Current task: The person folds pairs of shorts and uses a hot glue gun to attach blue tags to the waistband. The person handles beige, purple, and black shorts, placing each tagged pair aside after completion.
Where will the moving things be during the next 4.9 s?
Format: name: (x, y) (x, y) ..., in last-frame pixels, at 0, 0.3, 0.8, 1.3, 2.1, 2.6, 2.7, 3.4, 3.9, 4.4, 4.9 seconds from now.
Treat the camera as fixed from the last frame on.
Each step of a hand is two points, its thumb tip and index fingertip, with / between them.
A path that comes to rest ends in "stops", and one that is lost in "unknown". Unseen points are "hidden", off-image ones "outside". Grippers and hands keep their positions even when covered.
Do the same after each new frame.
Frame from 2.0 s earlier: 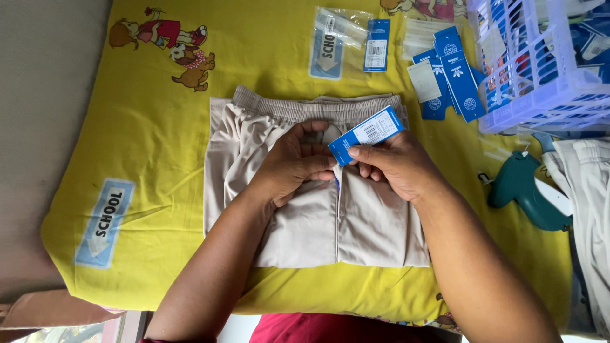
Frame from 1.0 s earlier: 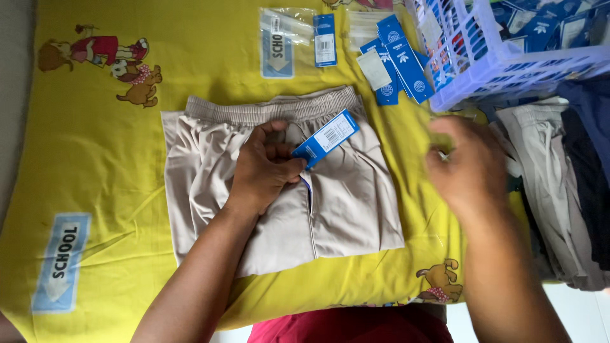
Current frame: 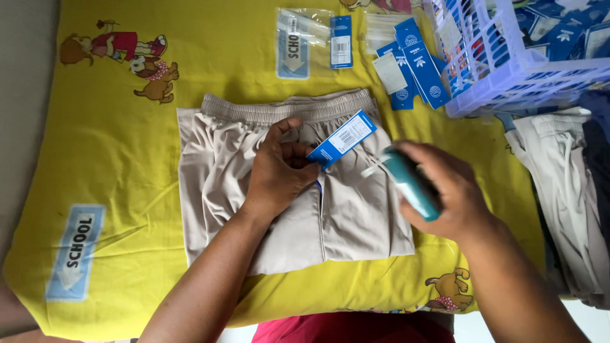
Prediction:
blue barcode tag: (342, 139) (343, 141) (343, 142) (345, 144) (344, 131) (343, 124) (341, 132) (342, 146) stops
green tagging gun: (410, 183) (359, 187) (353, 189) (352, 190) (363, 179) (369, 174) (374, 170) (373, 175) (367, 176) stops
left hand: (316, 168)/(301, 124) (318, 169)/(300, 121) (318, 169)/(298, 119) (317, 170)/(296, 111) (325, 172)/(305, 108) (326, 169)/(297, 101) (324, 166)/(305, 105) (318, 162)/(304, 108) (321, 164)/(307, 109) stops
right hand: (406, 191)/(398, 147) (366, 190)/(340, 159) (360, 191)/(335, 162) (358, 189)/(334, 159) (349, 174)/(341, 153) (346, 173)/(349, 155) (354, 172)/(353, 152) (352, 175)/(353, 158) (348, 177)/(349, 161) stops

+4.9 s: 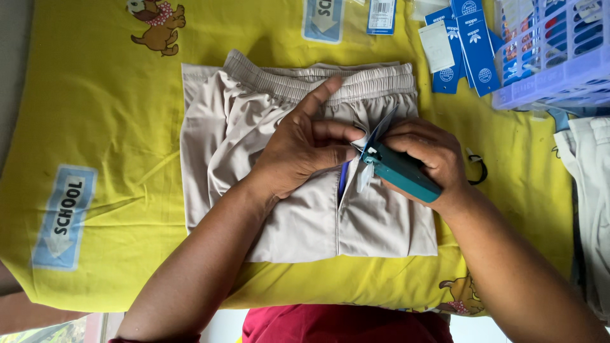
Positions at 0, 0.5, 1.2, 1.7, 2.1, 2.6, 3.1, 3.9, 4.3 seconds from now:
beige shorts: (310, 175) (309, 171) (309, 168) (309, 165) (306, 163) (305, 164) (303, 165) stops
green tagging gun: (403, 171) (411, 171) stops
left hand: (354, 155)/(340, 80) (356, 150)/(346, 79) (362, 153)/(330, 70) (366, 160)/(340, 72) (365, 160)/(338, 74) (367, 164)/(343, 77) (367, 173)/(337, 70) (366, 163)/(342, 75) (369, 172)/(339, 71)
right hand: (374, 165)/(381, 147) (384, 156)/(385, 145) (379, 169)/(383, 148) (382, 158)/(385, 156) (385, 154)/(393, 160) (386, 158)/(399, 166) (383, 164)/(387, 152) (376, 162)/(388, 160) (374, 162)/(389, 157)

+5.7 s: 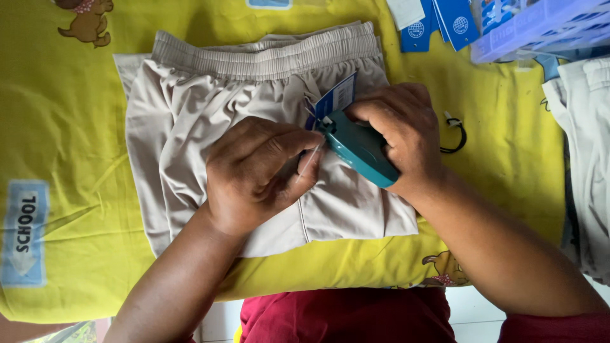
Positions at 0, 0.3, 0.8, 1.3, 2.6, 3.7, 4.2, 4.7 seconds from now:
beige shorts: (269, 143) (269, 143) (269, 143) (265, 150) (257, 150) (282, 152) (285, 147) (220, 159)
blue barcode tag: (336, 97) (338, 98) (340, 97) (347, 106) (345, 114) (332, 102) (312, 105) (263, 105)
green tagging gun: (360, 150) (358, 151) (363, 148) (377, 157) (382, 153) (479, 97) (474, 98) (474, 98)
left hand: (317, 148)/(316, 142) (317, 146)/(317, 138) (288, 146)/(290, 119) (320, 146)/(283, 54) (325, 148)/(276, 51) (197, 95)/(131, 50) (193, 100)/(157, 83) (85, 98)/(48, 65)
right hand: (350, 128)/(350, 122) (350, 126)/(348, 123) (340, 132)/(351, 117) (341, 138)/(347, 129) (347, 138)/(356, 134) (475, 141)/(508, 61) (324, 96)/(365, 42) (275, 88)/(295, 47)

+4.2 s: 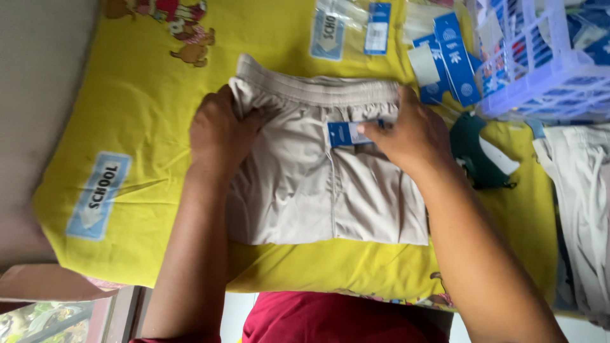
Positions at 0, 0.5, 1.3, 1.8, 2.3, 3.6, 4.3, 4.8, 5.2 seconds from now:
beige shorts: (324, 162) (282, 158) (195, 41) (194, 29) (197, 28) (192, 17) stops
blue barcode tag: (351, 132) (316, 126) outside outside outside stops
left hand: (260, 117)/(236, 101) (195, 99)/(179, 74) outside outside (189, 4)/outside (189, 24)/outside (201, 41)/(154, 9) (200, 42)/(151, 7) (237, 87)/(218, 53)
right hand: (361, 127)/(396, 95) (327, 115)/(345, 90) outside outside (195, 16)/outside (199, 51)/outside (201, 64)/(217, 4) (212, 78)/(228, 28) (266, 72)/(272, 50)

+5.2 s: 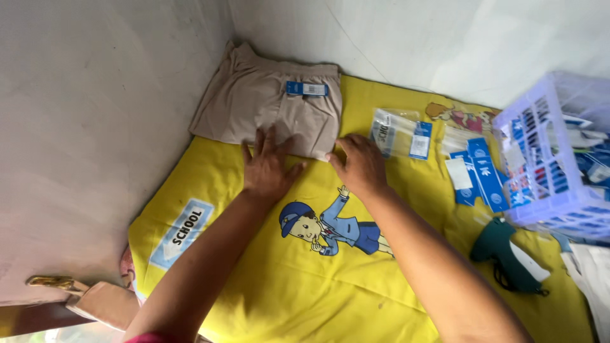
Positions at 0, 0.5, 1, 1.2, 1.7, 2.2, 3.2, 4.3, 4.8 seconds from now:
left hand: (304, 165)/(295, 138) (320, 199)/(318, 194) (384, 259)/(380, 237) (401, 269)/(401, 247) (460, 298)/(468, 276) (501, 320)/(506, 304) outside/(605, 340) outside outside
right hand: (328, 157)/(336, 142) (365, 194)/(371, 194) (433, 273)/(434, 262) (465, 287)/(465, 280) (538, 305)/(539, 298) (563, 320)/(574, 313) outside outside outside

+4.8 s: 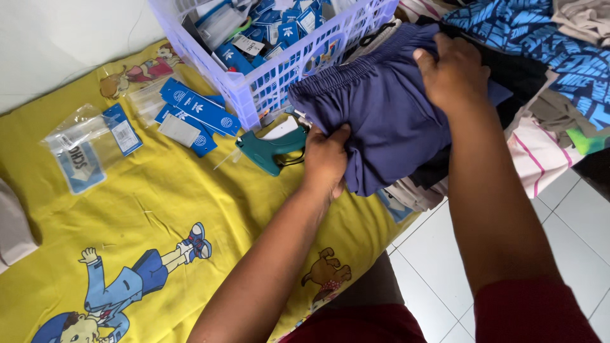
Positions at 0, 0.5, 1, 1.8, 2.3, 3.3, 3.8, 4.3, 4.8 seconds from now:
purple shorts: (391, 114) (374, 122) (321, 165) (102, 268) (88, 273) (84, 268) (67, 276) (92, 265) (78, 270)
left hand: (345, 126)/(343, 115) (336, 135)/(333, 122) (289, 178)/(290, 167) (36, 298)/(17, 279) (94, 243)/(95, 232) (112, 254)/(91, 246) (114, 254)/(79, 239) (110, 257)/(89, 244) (114, 252)/(85, 246)
right hand: (419, 52)/(437, 35) (404, 64)/(427, 59) (380, 85)/(403, 78) (159, 190)/(175, 162) (122, 248)/(134, 238) (128, 236)/(124, 222) (93, 246)/(81, 255) (128, 180)/(122, 179) (126, 201)/(106, 201)

